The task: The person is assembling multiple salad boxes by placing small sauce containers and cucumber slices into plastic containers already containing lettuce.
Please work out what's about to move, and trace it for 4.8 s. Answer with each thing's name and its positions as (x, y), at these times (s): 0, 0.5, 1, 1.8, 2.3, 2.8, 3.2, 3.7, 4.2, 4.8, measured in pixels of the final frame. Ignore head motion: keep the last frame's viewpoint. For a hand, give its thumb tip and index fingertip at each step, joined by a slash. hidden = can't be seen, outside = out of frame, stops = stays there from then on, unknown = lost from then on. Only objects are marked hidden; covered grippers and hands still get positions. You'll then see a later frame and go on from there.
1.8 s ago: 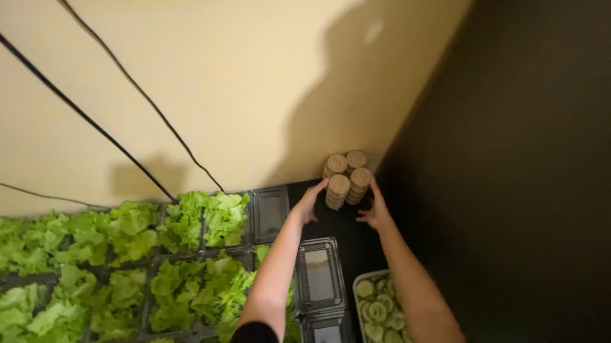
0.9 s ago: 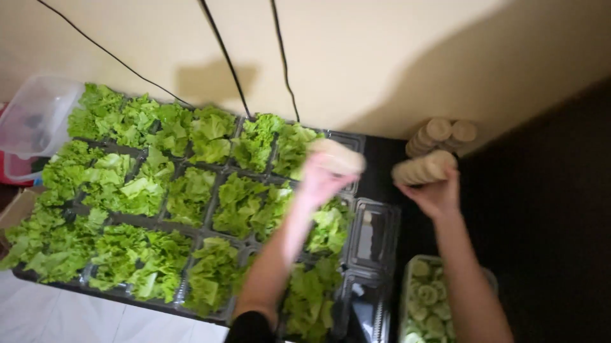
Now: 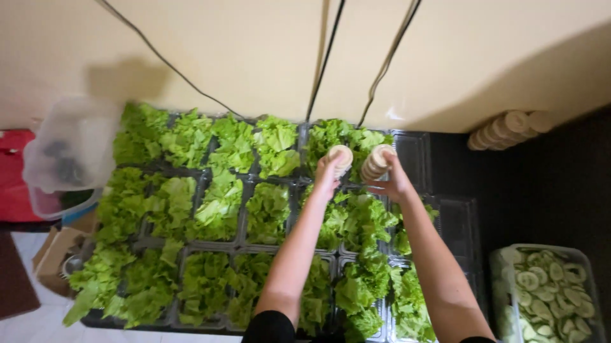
stack of sauce cups: (339, 160) (252, 162) (234, 154) (221, 222) (226, 225) (303, 303) (317, 307) (315, 310) (396, 315) (431, 321)
stack of sauce cups: (377, 163) (328, 156) (281, 153) (278, 228) (289, 231) (329, 236) (377, 239) stops
stack of sauce cups: (535, 124) (535, 124) (535, 124) (535, 124) (535, 124) (535, 124) (535, 124) (535, 124) (535, 124) (564, 139)
left hand: (344, 151)/(330, 155) (242, 160)/(249, 158) (228, 140)/(227, 153) (216, 216)/(214, 214) (227, 223)/(215, 213) (302, 306)/(299, 286) (319, 311)/(312, 296) (317, 314)/(310, 307) (408, 314)/(398, 309) (439, 318)/(432, 314)
right hand: (383, 151)/(385, 159) (344, 142)/(326, 153) (279, 144)/(291, 145) (278, 223)/(289, 220) (289, 228)/(298, 223) (328, 239)/(335, 227) (381, 240)/(380, 239) (509, 187)/(514, 190) (552, 126)/(524, 124) (605, 143)/(568, 129)

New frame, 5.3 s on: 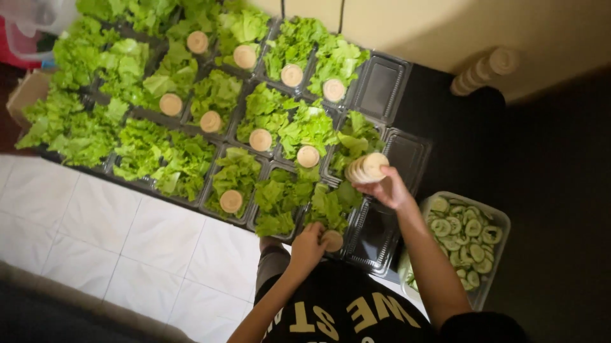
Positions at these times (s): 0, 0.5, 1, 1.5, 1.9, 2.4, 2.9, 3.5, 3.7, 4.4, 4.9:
stack of sauce cups: (367, 169) (366, 166) (281, 224) (279, 235) (291, 229) (197, 207) (164, 186) (127, 171) (106, 169) (93, 153) (92, 156)
left hand: (328, 243)/(322, 232) (299, 243)/(293, 234) (252, 234)/(258, 220) (290, 208)/(294, 201) (255, 188)/(256, 183) (145, 173)/(152, 170) (150, 190)/(154, 183) (112, 172)/(114, 174) (96, 173)/(96, 171) (82, 157)/(79, 159) (193, 178)/(186, 179)
right hand: (384, 166)/(364, 162) (380, 165)/(364, 163) (278, 220)/(278, 208) (281, 239)/(279, 219) (294, 233)/(291, 214) (190, 208)/(190, 186) (145, 183)/(157, 174) (110, 166)/(112, 157) (87, 169)/(83, 154) (412, 115)/(415, 116) (503, 67)/(475, 72)

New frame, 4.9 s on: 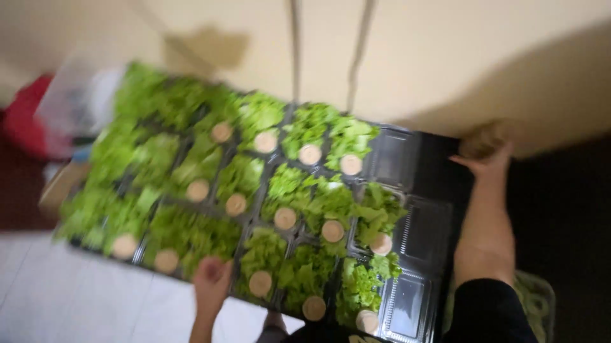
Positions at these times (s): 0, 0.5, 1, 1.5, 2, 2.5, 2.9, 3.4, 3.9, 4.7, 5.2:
stack of sauce cups: (490, 139) (465, 146) (80, 243) (47, 224) (30, 201) (151, 177) (149, 162) (159, 115) (164, 114) (88, 161) (124, 100)
small sauce cup: hidden hidden hidden hidden hidden (134, 194) (143, 195) (142, 180) (146, 179) (156, 181) (156, 181)
left hand: (228, 265)/(222, 268) (240, 290)/(228, 289) (115, 286)/(112, 278) (50, 246)/(52, 238) (48, 238)/(54, 232) (41, 191)/(43, 188) (124, 202)/(120, 194) (115, 181)/(113, 179) (110, 183)/(111, 179) (36, 190)/(32, 179) (66, 173)/(59, 166)
right hand: (511, 135)/(484, 136) (483, 143)/(467, 124) (81, 233)/(67, 242) (13, 217)/(46, 222) (19, 188)/(20, 191) (145, 173)/(150, 170) (144, 154)/(146, 149) (153, 104)/(160, 108) (154, 107)/(171, 108) (81, 157)/(90, 147) (121, 100)/(129, 96)

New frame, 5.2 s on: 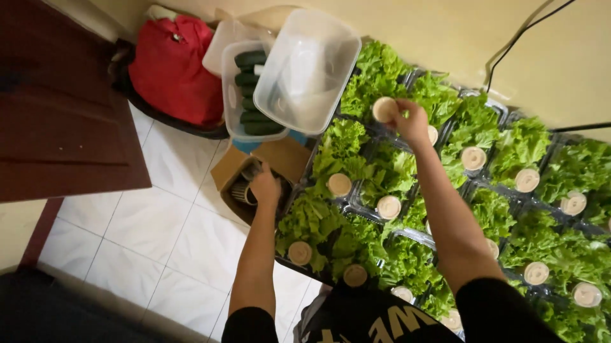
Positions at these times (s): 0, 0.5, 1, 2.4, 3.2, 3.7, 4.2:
lettuce leaf: (271, 180) (267, 175) (282, 242) hidden hidden hidden hidden
left hand: (277, 179)/(268, 169) (258, 173)/(256, 170) (269, 249)/(269, 246) outside outside outside outside
right hand: (386, 111)/(390, 104) (344, 194)/(340, 183) (338, 205)/(336, 194) outside outside outside outside

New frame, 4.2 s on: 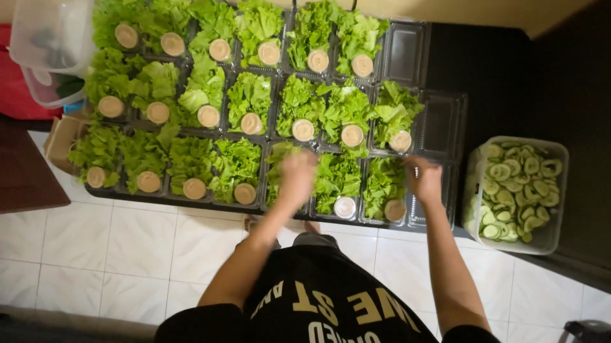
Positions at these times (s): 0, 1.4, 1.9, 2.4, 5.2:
left hand: (312, 167)/(312, 157) outside outside outside unknown
right hand: (410, 166)/(404, 164) (192, 281)/(179, 284) outside outside (384, 189)/(384, 174)

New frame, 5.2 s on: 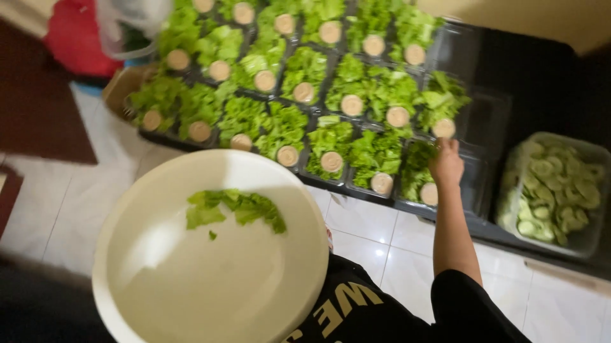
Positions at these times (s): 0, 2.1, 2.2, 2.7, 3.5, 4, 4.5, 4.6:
right hand: (434, 162)/(435, 147) (357, 300)/(356, 298) (399, 279)/(389, 276) (547, 225)/(571, 221) (608, 184)/(609, 179) (572, 171)/(566, 159) (588, 178)/(585, 172) (575, 182)/(577, 176)

